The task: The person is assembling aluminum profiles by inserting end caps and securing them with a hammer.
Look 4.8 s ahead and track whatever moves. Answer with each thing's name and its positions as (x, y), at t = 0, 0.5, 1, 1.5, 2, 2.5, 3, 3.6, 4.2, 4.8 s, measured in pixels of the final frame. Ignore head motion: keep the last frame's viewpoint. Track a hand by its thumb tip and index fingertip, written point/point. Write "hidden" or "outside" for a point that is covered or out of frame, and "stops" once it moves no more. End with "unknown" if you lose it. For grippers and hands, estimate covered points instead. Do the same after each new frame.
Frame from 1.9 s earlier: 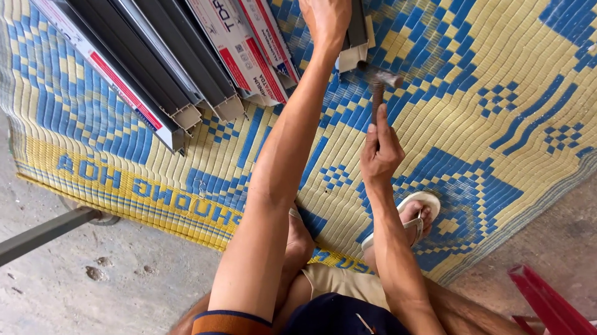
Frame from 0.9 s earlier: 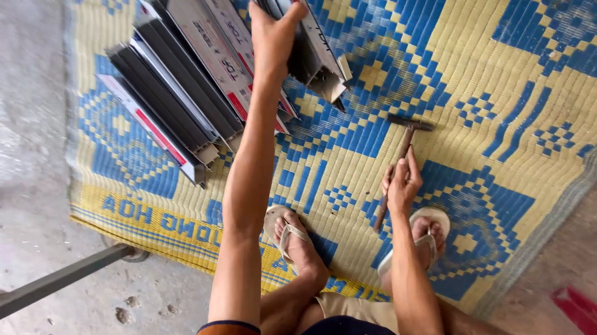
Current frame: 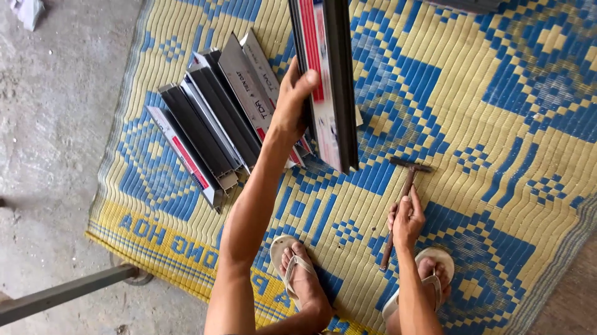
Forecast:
hammer with wooden handle: (402, 200) (396, 216) (397, 205) (397, 204) (402, 204) (413, 189) (418, 185) (411, 185) (403, 186) (403, 186)
dark grey grooved aluminum profile: (324, 74) (380, 142) (357, 146) (355, 147) (343, 138) (195, 148) (245, 149) (374, 185) (350, 190) (354, 181)
mitred aluminum profile with white label film: hidden hidden hidden hidden hidden hidden hidden (206, 134) (203, 132) (215, 149)
left hand: (319, 81)/(316, 51) (346, 125)/(363, 92) (323, 118)/(350, 99) (313, 118)/(347, 101) (303, 119)/(326, 80) (181, 171)/(212, 149) (239, 196)/(259, 168) (321, 184)/(323, 168) (227, 140)/(230, 139) (230, 181)/(242, 163)
right hand: (405, 198)/(410, 184) (403, 196)/(406, 185) (400, 196)/(391, 208) (401, 196)/(397, 191) (405, 195)/(411, 184) (411, 192)/(421, 179) (410, 188)/(419, 173) (365, 194)/(376, 180) (343, 206)/(351, 185) (347, 201)/(356, 178)

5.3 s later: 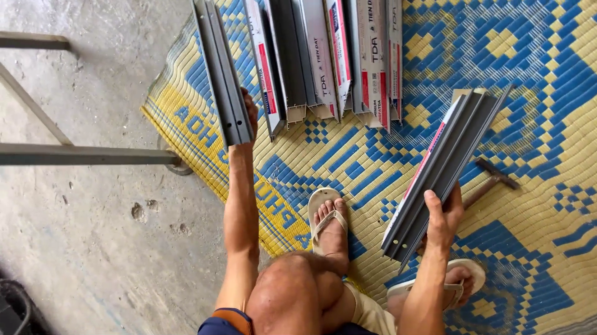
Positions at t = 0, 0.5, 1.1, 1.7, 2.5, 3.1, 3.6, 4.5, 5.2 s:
dark grey grooved aluminum profile: (442, 175) (426, 170) (421, 169) (424, 164) (447, 166) (444, 184) (439, 181) (414, 178) (402, 142)
mitred aluminum profile with white label film: (222, 73) (220, 100) stops
mitred aluminum profile with white label film: (265, 67) (265, 67) (255, 85) (237, 88) (261, 68) stops
mitred aluminum profile with TDA label film: (372, 51) (372, 51) (372, 51) (372, 51) (372, 51) (333, 82) (293, 89) (241, 93) (232, 92)
dark aluminum profile with white label strip: (395, 51) (395, 51) (395, 51) (395, 51) (395, 51) (395, 51) (395, 51) (395, 51) (401, 40)
left hand: (230, 103)/(245, 90) (227, 123)/(227, 120) (251, 90)/(247, 81) (233, 113)/(260, 89) (283, 90)/(270, 81) (317, 103)/(328, 109) (280, 115)/(295, 111) (232, 109)/(241, 116) (269, 106)/(262, 93)
right hand: (424, 189)/(442, 170) (423, 186)/(438, 169) (424, 194)/(436, 171) (426, 189)/(438, 167) (429, 186)/(449, 169) (427, 192)/(448, 176) (423, 188)/(447, 170) (409, 184)/(436, 173) (412, 85)/(406, 88)

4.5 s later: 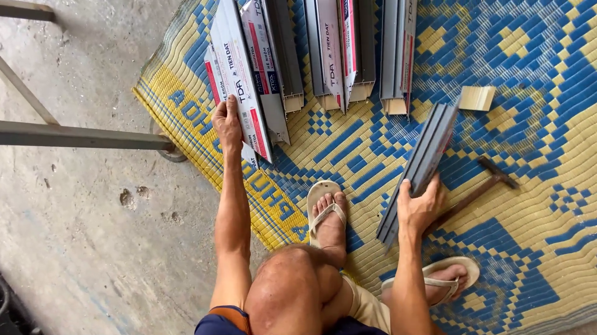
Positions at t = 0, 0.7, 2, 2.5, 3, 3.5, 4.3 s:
dark grey grooved aluminum profile: (418, 175) (412, 138) (412, 138) (412, 138) (422, 159) hidden hidden
dark aluminum profile with white label strip: (398, 51) (413, 32) (405, 48) (395, 61) stops
mitred aluminum profile with TDA label film: (326, 51) (326, 51) (326, 51) (298, 41) (320, 47) stops
left hand: (232, 96)/(240, 104) (272, 94)/(265, 80) (320, 40)/(309, 32) (290, 68)/(312, 53) (318, 61)/(309, 38) (589, 243)/outside unknown
right hand: (409, 180)/(437, 170) (420, 80)/(412, 83) (411, 101)/(407, 97) (423, 145)/(433, 134) (416, 163)/(427, 159) outside unknown

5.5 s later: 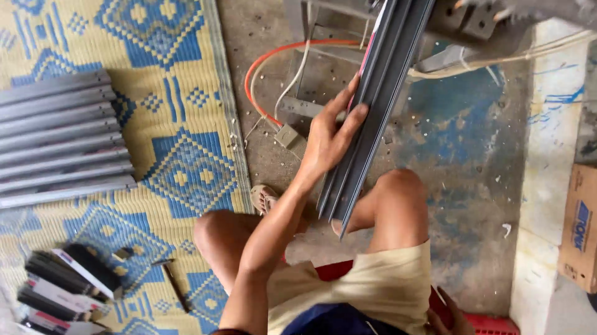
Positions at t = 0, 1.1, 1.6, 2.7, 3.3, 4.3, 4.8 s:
dark grey grooved aluminum profile: (373, 107) (346, 164) (349, 152) (361, 195) (344, 163) (368, 118) (371, 154)
left hand: (361, 109)/(355, 77) (366, 101)/(363, 96) (363, 115)/(355, 76) unknown
right hand: (429, 309)/(444, 284) (382, 127)/(388, 95) (377, 129)/(378, 98) (375, 132)/(371, 121) (372, 129)/(372, 100) (373, 127)/(374, 96) (373, 131)/(381, 96)

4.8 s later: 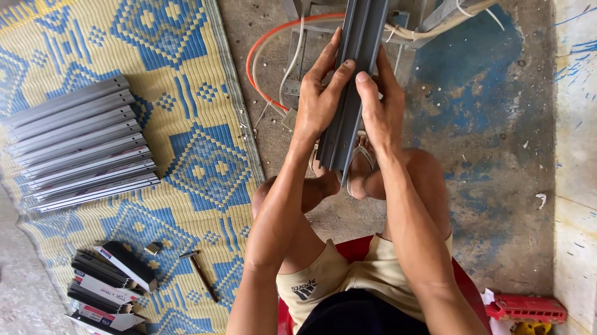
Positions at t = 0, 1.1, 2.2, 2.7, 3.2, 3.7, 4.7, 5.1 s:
dark grey grooved aluminum profile: (353, 79) (355, 65) outside outside outside outside outside outside
left hand: (350, 64)/(340, 31) (347, 66)/(338, 33) outside outside outside outside outside outside
right hand: (364, 75)/(372, 42) (360, 77)/(360, 47) outside outside outside outside outside outside

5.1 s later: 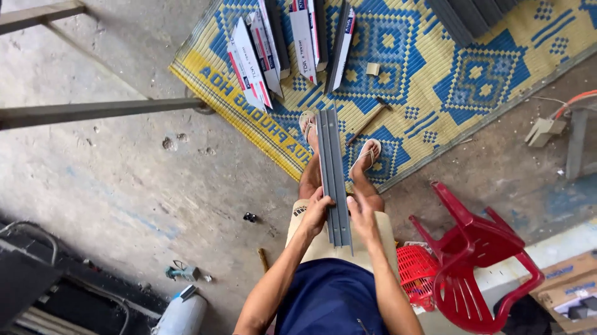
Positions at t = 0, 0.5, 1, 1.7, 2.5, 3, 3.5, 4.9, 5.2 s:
dark grey grooved aluminum profile: (334, 179) (274, 123) (303, 126) (465, 172) (410, 213) (498, 256) (440, 55) (402, 10) (402, 10)
dark aluminum profile with white label strip: (341, 48) (341, 48) (341, 48) (341, 48) (341, 48) (341, 48) (341, 48) (381, 28) (387, 23)
left hand: (334, 204)/(334, 189) (286, 146)/(279, 138) (309, 150)/(305, 137) (406, 181)/(399, 168) (272, 184)/(270, 171) (338, 183)/(332, 172) (366, 86)/(359, 83) (389, 35)/(385, 32) (392, 28)/(389, 40)
right hand: (346, 199)/(354, 188) (359, 200)/(364, 190) (362, 189)/(368, 178) (461, 182)/(472, 164) (401, 208)/(429, 183) (503, 258)/(514, 249) (449, 62)/(448, 54) (394, 51)/(397, 38) (408, 37)/(406, 32)

